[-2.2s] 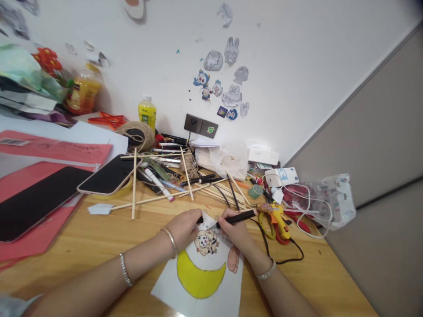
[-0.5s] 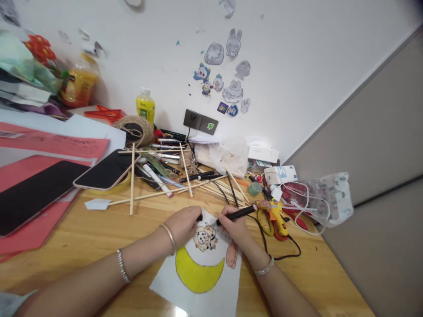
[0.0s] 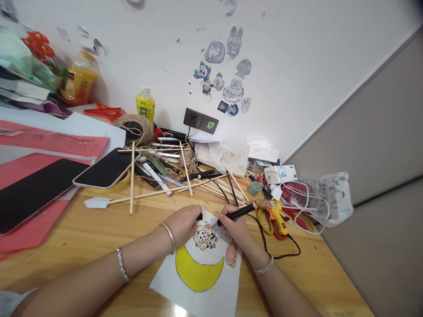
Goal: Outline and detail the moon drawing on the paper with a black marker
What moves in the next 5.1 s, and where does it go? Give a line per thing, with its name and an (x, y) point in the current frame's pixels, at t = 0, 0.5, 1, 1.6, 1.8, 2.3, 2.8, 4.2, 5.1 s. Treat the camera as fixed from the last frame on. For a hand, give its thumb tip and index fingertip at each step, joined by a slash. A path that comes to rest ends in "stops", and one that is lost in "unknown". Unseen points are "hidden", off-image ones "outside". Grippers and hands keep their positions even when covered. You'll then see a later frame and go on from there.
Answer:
paper with moon drawing: (200, 262) (200, 262) (200, 262) (200, 262) (200, 262) (205, 257) (207, 247) (208, 254) (208, 254)
black marker: (237, 214) (238, 213) (237, 213) (236, 213) (236, 213) (250, 213) (245, 213) (230, 219) (232, 218)
black marker cap: (200, 217) (200, 217) (200, 217) (200, 217) (200, 216) (194, 207) (187, 198) (193, 208) (193, 208)
left hand: (193, 222)/(199, 223) (193, 222)/(199, 223) (193, 222)/(199, 223) (194, 222)/(199, 223) (194, 222)/(199, 223) (196, 218)/(196, 213) (190, 206)/(187, 204) (189, 217)/(192, 212) (189, 217)/(192, 213)
right hand: (220, 216)/(224, 222) (221, 216)/(225, 223) (221, 216)/(225, 222) (220, 216)/(225, 222) (219, 215)/(224, 221) (232, 204)/(231, 200) (226, 207)/(226, 204) (215, 217)/(217, 226) (216, 217)/(218, 225)

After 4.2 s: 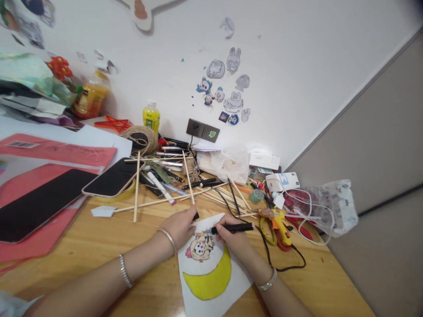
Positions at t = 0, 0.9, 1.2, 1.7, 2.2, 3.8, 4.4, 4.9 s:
paper with moon drawing: (210, 265) (210, 265) (210, 265) (210, 265) (210, 265) (204, 241) (198, 227) (200, 226)
black marker: (233, 228) (234, 227) (234, 227) (234, 227) (234, 227) hidden (243, 225) (246, 222)
black marker cap: (196, 217) (196, 216) (196, 217) (196, 217) (197, 217) (186, 204) (166, 187) (166, 187)
left hand: (192, 225)/(195, 221) (191, 226)/(194, 222) (191, 226)/(195, 221) (192, 226)/(195, 222) (192, 227)/(195, 222) (198, 213)/(191, 209) (181, 190)/(171, 189) (185, 189)/(170, 190)

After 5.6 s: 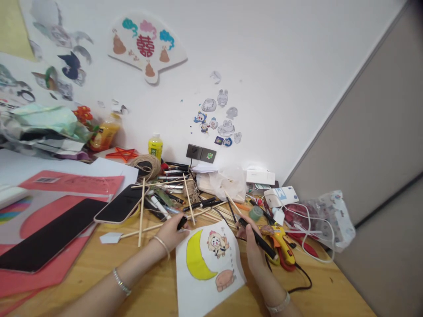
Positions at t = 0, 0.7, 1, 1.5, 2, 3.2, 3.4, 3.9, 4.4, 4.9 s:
paper with moon drawing: (208, 267) (204, 302) stops
black marker: (258, 239) (241, 241) (239, 244) (239, 246) stops
black marker cap: (182, 223) (194, 237) (196, 240) stops
left hand: (187, 231)/(185, 228) (195, 251)/(194, 245) (195, 252)/(196, 246) stops
right hand: (247, 224)/(241, 217) (224, 243)/(229, 250) (221, 246)/(226, 254) (222, 250)/(226, 257) stops

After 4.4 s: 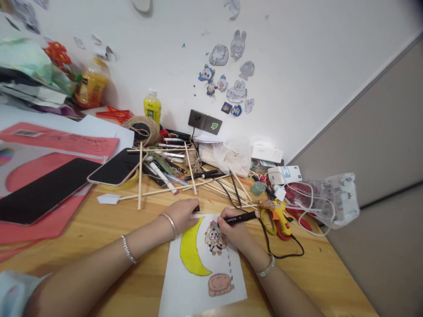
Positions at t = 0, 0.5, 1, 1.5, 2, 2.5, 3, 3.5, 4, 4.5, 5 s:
paper with moon drawing: (203, 262) (203, 262) (203, 262) (203, 262) (203, 262) (203, 262) (203, 262) (200, 254) stops
black marker: (239, 218) (239, 218) (238, 220) (238, 220) (239, 218) (239, 219) (239, 218) (261, 211) (247, 214) (240, 215) (240, 216)
black marker cap: (196, 209) (196, 209) (196, 210) (197, 209) (197, 209) (197, 209) (196, 210) (190, 203) (190, 201) (194, 206) (194, 205)
left hand: (196, 220)/(196, 213) (196, 220)/(196, 214) (196, 219)/(196, 214) (196, 220)/(197, 213) (196, 219)/(197, 213) (196, 219)/(197, 213) (196, 220)/(197, 214) (186, 210)/(189, 208) (189, 209)/(191, 208) (194, 217)/(194, 212) (189, 210)/(194, 210)
right hand: (219, 219)/(221, 227) (219, 218)/(223, 226) (217, 221)/(221, 229) (217, 221)/(221, 229) (219, 219)/(222, 227) (219, 218)/(223, 226) (219, 218)/(223, 227) (242, 200)/(242, 209) (229, 209)/(230, 218) (223, 215)/(226, 223) (223, 215)/(226, 224)

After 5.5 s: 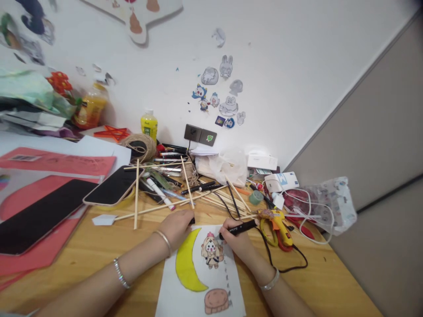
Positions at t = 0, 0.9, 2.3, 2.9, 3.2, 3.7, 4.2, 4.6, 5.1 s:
black marker: (239, 229) (239, 228) (246, 225) (252, 219) (240, 222) stops
right hand: (223, 230)/(225, 238) (223, 230)/(225, 236) (229, 223)/(232, 231) (236, 212)/(236, 220) (224, 227)/(226, 233) stops

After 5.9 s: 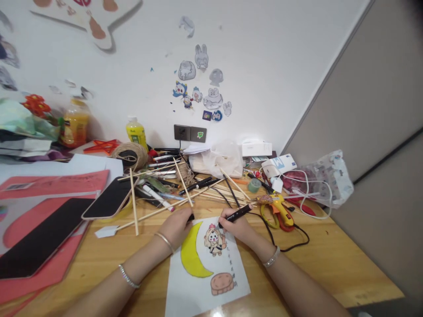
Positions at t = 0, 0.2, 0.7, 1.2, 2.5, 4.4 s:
black marker: (235, 215) (236, 215) (236, 215) (243, 211) (244, 217) (224, 199)
left hand: (190, 222)/(191, 224) (190, 222)/(191, 224) (190, 222)/(192, 224) (189, 222)/(192, 225) (197, 215)/(193, 217) (185, 231)/(190, 212)
right hand: (221, 219)/(224, 226) (221, 219)/(224, 226) (222, 219)/(225, 226) (226, 211)/(228, 218) (228, 208)/(222, 203) (227, 209)/(216, 199)

